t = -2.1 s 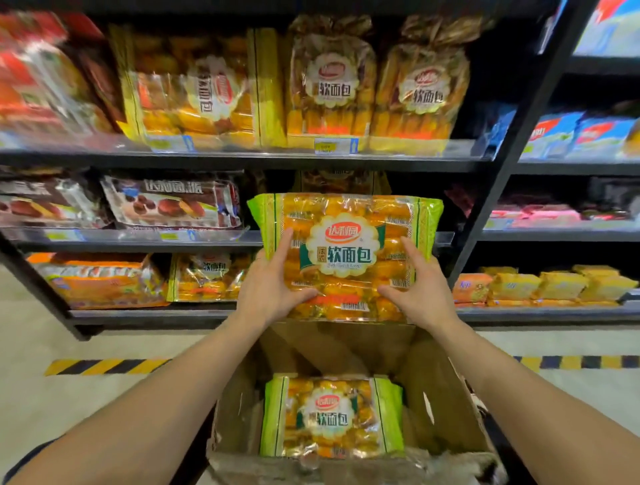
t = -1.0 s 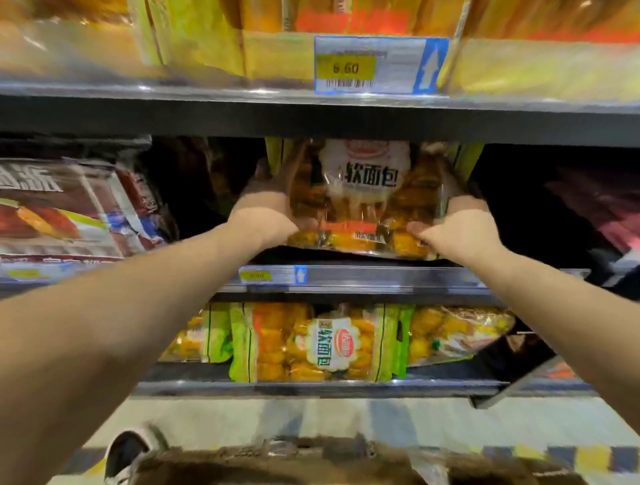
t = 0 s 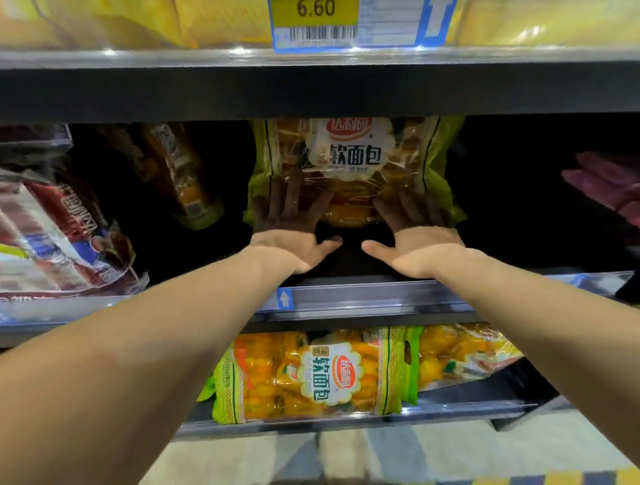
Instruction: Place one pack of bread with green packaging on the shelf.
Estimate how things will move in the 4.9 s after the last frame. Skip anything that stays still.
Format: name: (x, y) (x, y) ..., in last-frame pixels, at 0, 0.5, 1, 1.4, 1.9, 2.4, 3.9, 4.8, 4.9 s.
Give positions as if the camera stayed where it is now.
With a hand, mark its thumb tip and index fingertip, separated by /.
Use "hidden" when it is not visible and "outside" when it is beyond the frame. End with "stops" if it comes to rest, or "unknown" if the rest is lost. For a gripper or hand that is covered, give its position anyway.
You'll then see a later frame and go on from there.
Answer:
green-edged bread pack: (352, 162) (356, 175) (356, 175) (356, 175) (356, 175) (356, 175) (356, 175) (356, 175) hidden
green-edged bread pack: outside outside outside outside outside outside outside (388, 315) (381, 275)
left hand: (339, 237)/(329, 182) (335, 242)/(321, 198) (434, 460)/(346, 226) unknown
right hand: (363, 241)/(377, 198) (387, 243)/(401, 206) (544, 425)/(562, 227) unknown

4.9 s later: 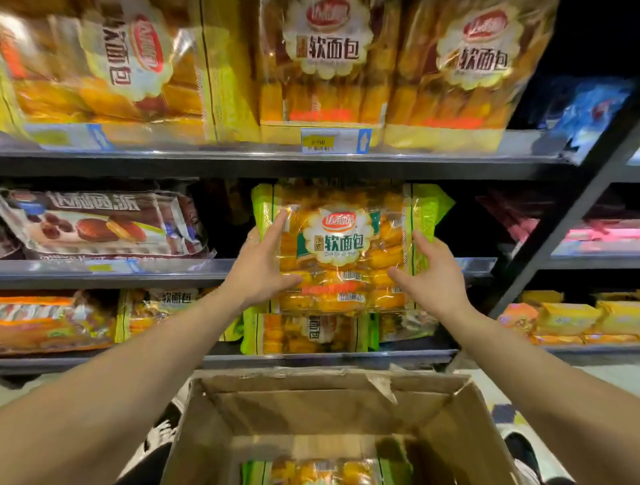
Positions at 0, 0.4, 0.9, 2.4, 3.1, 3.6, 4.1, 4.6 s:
green-edged bread pack: (345, 247) (338, 208) (337, 207) (336, 223) stops
green-edged bread pack: (325, 475) (325, 475) (325, 475) (325, 475) (325, 475) outside outside (331, 458)
left hand: (305, 277)/(283, 206) (295, 221)/(274, 225) (307, 245)/(305, 188) (327, 445)/(297, 349) outside/(288, 420) outside/(273, 467) outside/(277, 456) outside/(249, 421)
right hand: (387, 267)/(415, 228) (379, 212)/(401, 210) (357, 251)/(369, 207) (379, 434)/(410, 344) outside/(385, 433) outside/(377, 473) outside/(372, 461) outside/(407, 435)

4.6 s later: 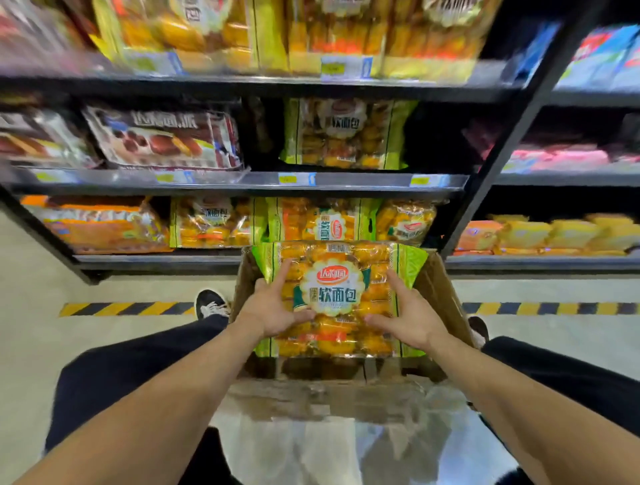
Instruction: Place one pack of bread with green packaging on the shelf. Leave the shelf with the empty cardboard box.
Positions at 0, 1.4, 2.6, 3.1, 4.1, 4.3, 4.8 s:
green-edged bread pack: (337, 298) (346, 149) (344, 133) (345, 134) stops
left hand: (315, 311)/(288, 254) (329, 165)/(306, 125) (334, 160)/(329, 113) (340, 157)/(326, 125) (347, 271)/(314, 200) (334, 274)/(302, 204) (298, 283)/(279, 240)
right hand: (360, 314)/(386, 266) (368, 171)/(395, 134) (349, 160)/(364, 125) (352, 160)/(372, 128) (396, 259)/(434, 185) (408, 263)/(444, 192) (409, 286)/(428, 242)

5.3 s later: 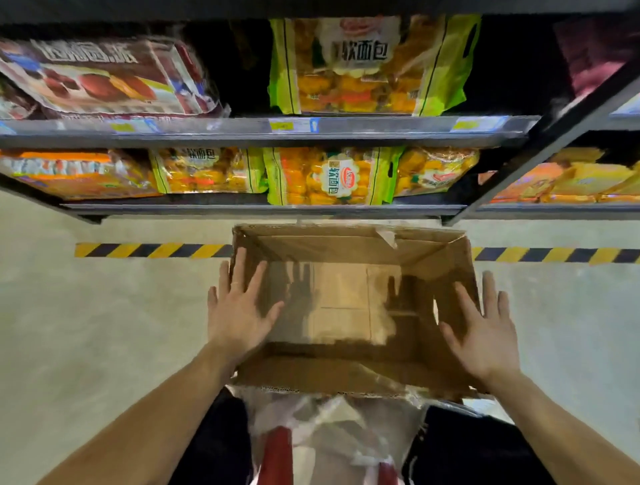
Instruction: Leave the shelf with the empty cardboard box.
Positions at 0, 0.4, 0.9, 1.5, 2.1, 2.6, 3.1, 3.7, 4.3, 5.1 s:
open cardboard box: (350, 310) (354, 304) (348, 307) (50, 320) hidden hidden hidden hidden hidden hidden
left hand: (282, 297)/(262, 260) (271, 310)/(255, 277) (262, 313)/(231, 274) outside unknown
right hand: (442, 323)/(457, 285) (444, 325)/(460, 297) (437, 333)/(465, 284) (426, 287)/(532, 97) unknown

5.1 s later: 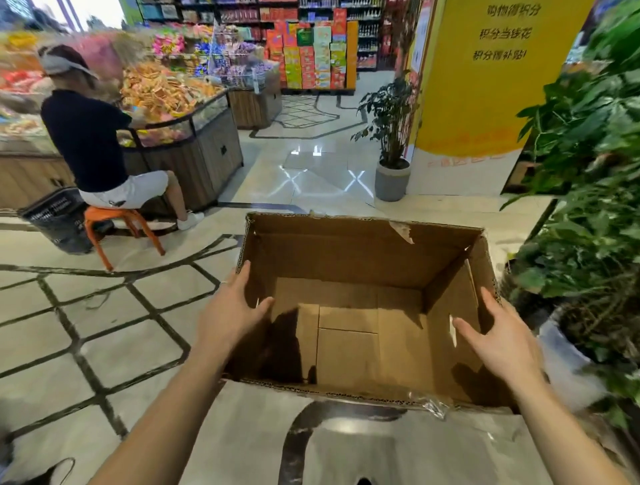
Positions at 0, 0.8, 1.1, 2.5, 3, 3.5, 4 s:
open cardboard box: (362, 313) (361, 169) (356, 139) (330, 87) (326, 82) (324, 96) (326, 137)
left hand: (273, 293)/(245, 253) (313, 164)/(296, 148) (316, 135)/(302, 121) (307, 85)/(298, 79) (306, 80)/(299, 74) (307, 95)/(301, 90) (311, 137)/(307, 133)
right hand: (453, 315)/(485, 284) (408, 165)/(424, 151) (397, 137)/(412, 126) (353, 84)/(361, 79) (346, 81)/(353, 77) (340, 96)/(345, 95) (340, 137)/(346, 136)

